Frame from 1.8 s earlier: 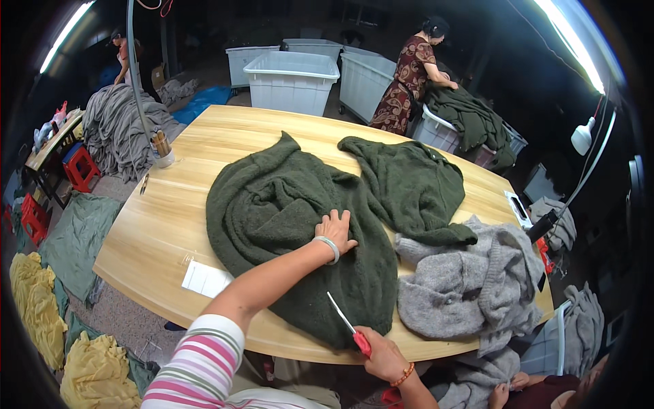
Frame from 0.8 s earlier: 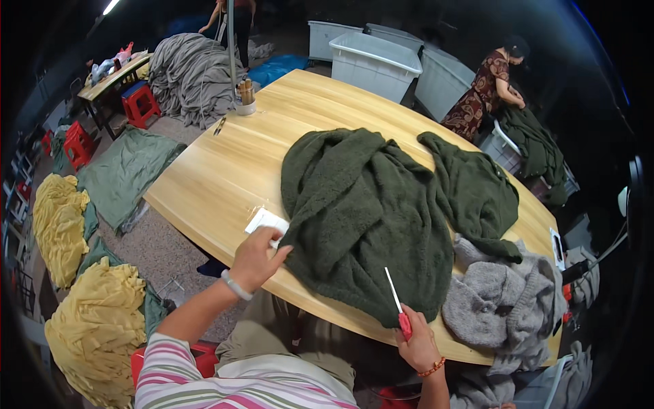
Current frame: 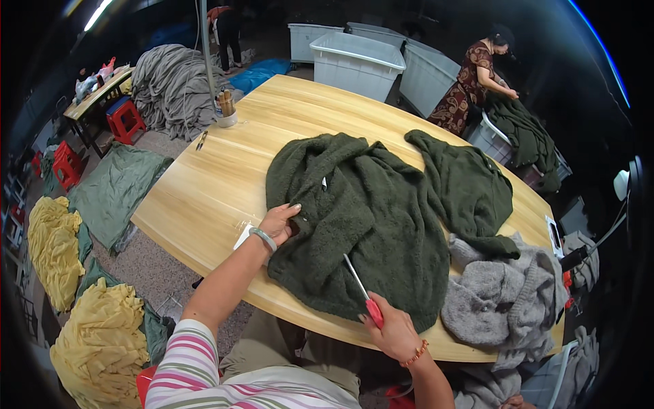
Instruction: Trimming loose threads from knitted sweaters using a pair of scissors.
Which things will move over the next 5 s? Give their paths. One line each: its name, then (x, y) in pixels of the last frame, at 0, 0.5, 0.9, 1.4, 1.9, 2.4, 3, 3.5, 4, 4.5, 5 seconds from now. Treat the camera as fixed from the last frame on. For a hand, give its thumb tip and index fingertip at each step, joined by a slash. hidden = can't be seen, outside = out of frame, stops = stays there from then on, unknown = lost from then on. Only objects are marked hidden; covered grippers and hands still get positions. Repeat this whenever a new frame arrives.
red-handled scissors: (369, 302) (334, 268) (325, 279) (343, 285) (322, 317) (353, 299) (347, 280) (345, 276) stops
left hand: (298, 205)/(306, 203) (305, 214)/(310, 214) (301, 212)/(308, 214) (303, 245)/(302, 234) (296, 246)/(300, 241) (319, 221)/(318, 219) (309, 231)/(314, 230) (303, 226)/(309, 226) (317, 232)/(320, 230) (313, 234)/(316, 234) (304, 228)/(314, 229)
right hand: (365, 319)/(372, 295) (330, 286)/(338, 273) (324, 296)/(331, 283) (339, 304)/(346, 287) (328, 332)/(329, 314) (350, 317)/(355, 299) (346, 298)/(351, 285) (343, 293)/(350, 281) stops

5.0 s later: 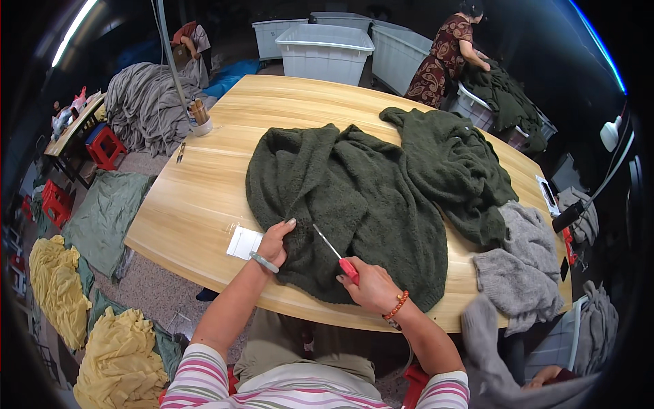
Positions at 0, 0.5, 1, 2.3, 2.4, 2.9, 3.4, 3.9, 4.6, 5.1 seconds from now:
red-handled scissors: (342, 261) (333, 285) (341, 270) (344, 304) (342, 314) (431, 287) (395, 283) (370, 316) (450, 281) (489, 258)
dark green knitted sweater: (347, 210) (348, 211) (347, 210) (353, 214) (351, 214) (367, 212) (363, 200) (386, 192) (527, 250) (552, 231)
left hand: (294, 221)/(303, 221) (291, 221)/(300, 220) (295, 218)/(297, 216) (293, 251)/(294, 225) (290, 260)/(294, 238) (360, 319)/(363, 264) (369, 279)/(381, 244) (385, 268)/(397, 234) (468, 318)/(484, 300) (440, 233)/(458, 210)
right hand: (341, 278)/(346, 267) (335, 302)/(337, 286) (341, 290)/(344, 277) (349, 318)/(351, 301) (346, 330)/(346, 313) (421, 301)/(435, 285) (389, 300)/(385, 285) (371, 332)/(370, 311) (553, 231)/(546, 229) (480, 266)/(480, 256)

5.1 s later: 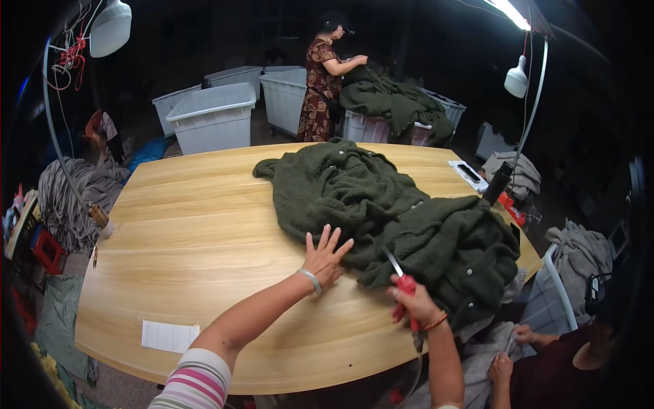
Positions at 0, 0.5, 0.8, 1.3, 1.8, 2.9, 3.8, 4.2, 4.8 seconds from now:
red-handled scissors: (403, 278) (406, 304) (403, 301) (406, 269) (409, 276) (370, 356) (374, 344) (389, 317) (391, 307)
dark green knitted sweater: (363, 243) (328, 271) (308, 289) (368, 272) stops
dark green knitted sweater: (342, 189) (320, 208) (267, 247) (272, 249) (294, 240) (281, 252) (278, 254) (277, 254) (273, 248)
left hand: (339, 272)/(350, 243) (259, 272)/(263, 271) (192, 321)/(189, 320) (259, 231)/(261, 215) (306, 343)/(305, 331) (301, 315)/(306, 298) (304, 315)/(306, 299) (263, 338)/(269, 315) (207, 238)/(215, 234)
right hand: (393, 292)/(394, 279) (398, 318)/(397, 304) (397, 318)/(392, 302) (407, 286)/(397, 271) (409, 293)/(400, 275) (382, 368)/(367, 351) (385, 358)/(373, 343) (394, 334)/(381, 319) (394, 322)/(381, 309)

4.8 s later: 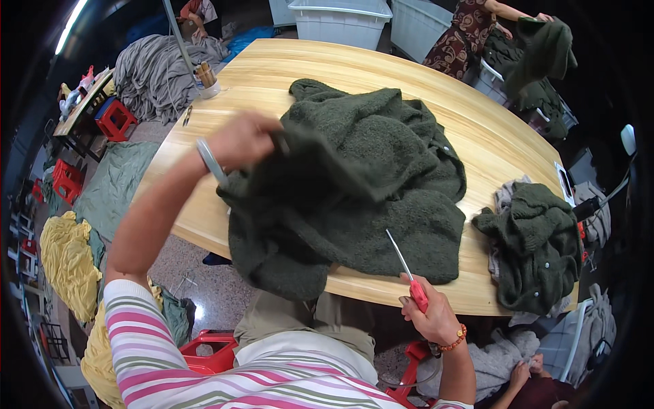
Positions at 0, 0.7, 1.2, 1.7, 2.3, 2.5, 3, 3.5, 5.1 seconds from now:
red-handled scissors: (414, 284) (380, 273) (402, 274) (388, 267) (425, 282) (436, 289) (418, 316) stops
dark green knitted sweater: (332, 164) (307, 162) (302, 160) (312, 170) (318, 169) (324, 172) (329, 174) (337, 178) (330, 175)
left hand: (260, 135)/(271, 132) (254, 222)/(267, 198) (265, 248)/(261, 230) (288, 322)/(305, 298) (336, 227)/(360, 225) (358, 279)/(380, 241) (314, 298)/(327, 261) (314, 258)/(343, 238) (382, 262)/(393, 258)
right hand: (406, 300)/(404, 280) (378, 293)/(377, 275) (398, 294)/(395, 270) (386, 285)/(385, 263) (416, 300)/(420, 279) (426, 309)/(429, 287) (413, 336)/(408, 311) (415, 329)/(413, 304) (411, 327)/(418, 310)

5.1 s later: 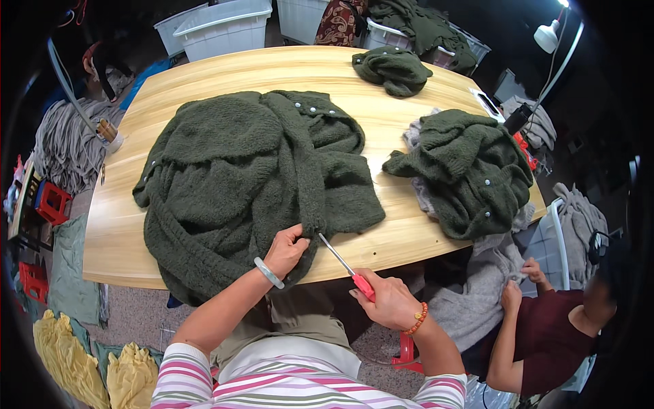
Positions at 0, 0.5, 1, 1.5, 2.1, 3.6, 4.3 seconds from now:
red-handled scissors: (356, 276) (352, 273) (360, 279) (347, 299) (352, 292) (323, 314) (302, 328)
left hand: (307, 242)/(317, 235) (306, 244)/(317, 237) (302, 237)/(304, 223) (298, 262)/(298, 263) (296, 266)/(294, 264) (264, 278)/(263, 272) (244, 283)/(249, 278)
right hand: (355, 294)/(356, 275) (352, 290)/(353, 271) (359, 300)/(359, 279) (347, 316)/(346, 296) (350, 311)/(350, 291) (327, 333)/(319, 310) (308, 341)/(301, 319)

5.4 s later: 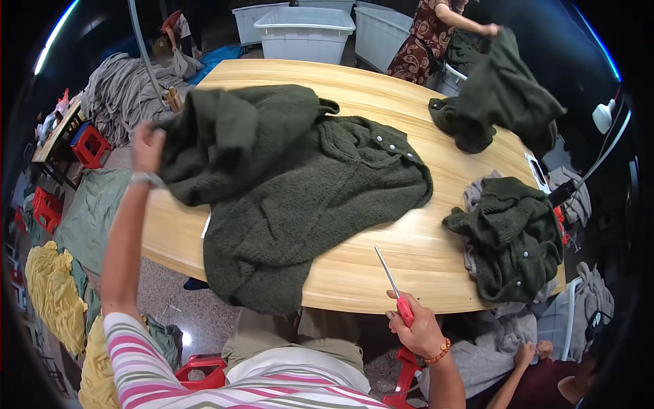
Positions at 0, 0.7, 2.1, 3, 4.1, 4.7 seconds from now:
red-handled scissors: (400, 300) (401, 290) (421, 299) (399, 316) (407, 293) (401, 274)
dark green knitted sweater: (317, 210) (303, 216) (293, 213) (292, 227) (297, 218) (295, 215)
left hand: (161, 132)/(154, 124) (338, 316)/(345, 300) (359, 274)/(362, 271) (353, 280)/(357, 264) (359, 204)/(360, 205) (359, 181)/(356, 186)
right hand: (394, 316)/(392, 295) (393, 308)/(393, 289) (414, 314)/(415, 297) (395, 330)/(400, 315) (403, 308)/(406, 290) (396, 290)/(400, 271)

